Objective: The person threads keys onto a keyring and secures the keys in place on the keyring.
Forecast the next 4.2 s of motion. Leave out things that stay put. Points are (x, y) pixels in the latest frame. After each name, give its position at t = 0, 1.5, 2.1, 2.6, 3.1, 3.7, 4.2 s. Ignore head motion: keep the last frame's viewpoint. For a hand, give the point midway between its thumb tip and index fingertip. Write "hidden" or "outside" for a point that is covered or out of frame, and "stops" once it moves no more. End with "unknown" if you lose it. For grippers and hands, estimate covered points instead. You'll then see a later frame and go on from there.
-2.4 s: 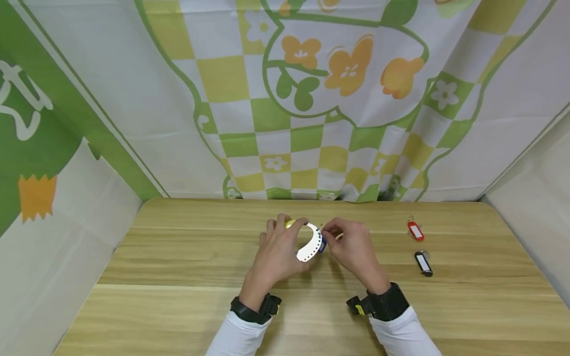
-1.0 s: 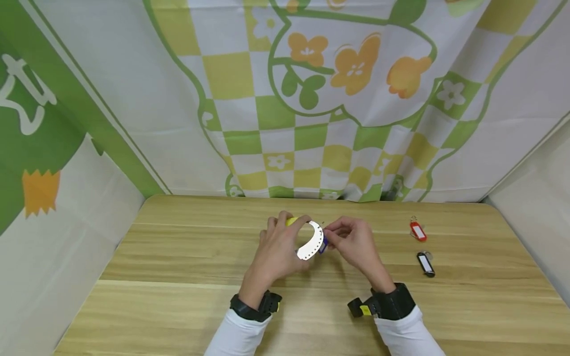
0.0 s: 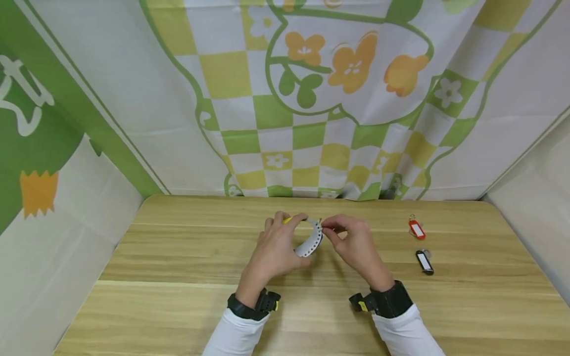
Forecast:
key with red tag: (417, 229) (418, 229) (417, 230) (397, 216) (364, 219) (342, 227) (340, 228)
right hand: (313, 227) (404, 223) (404, 219) (392, 206) (360, 206) (335, 214) (332, 215)

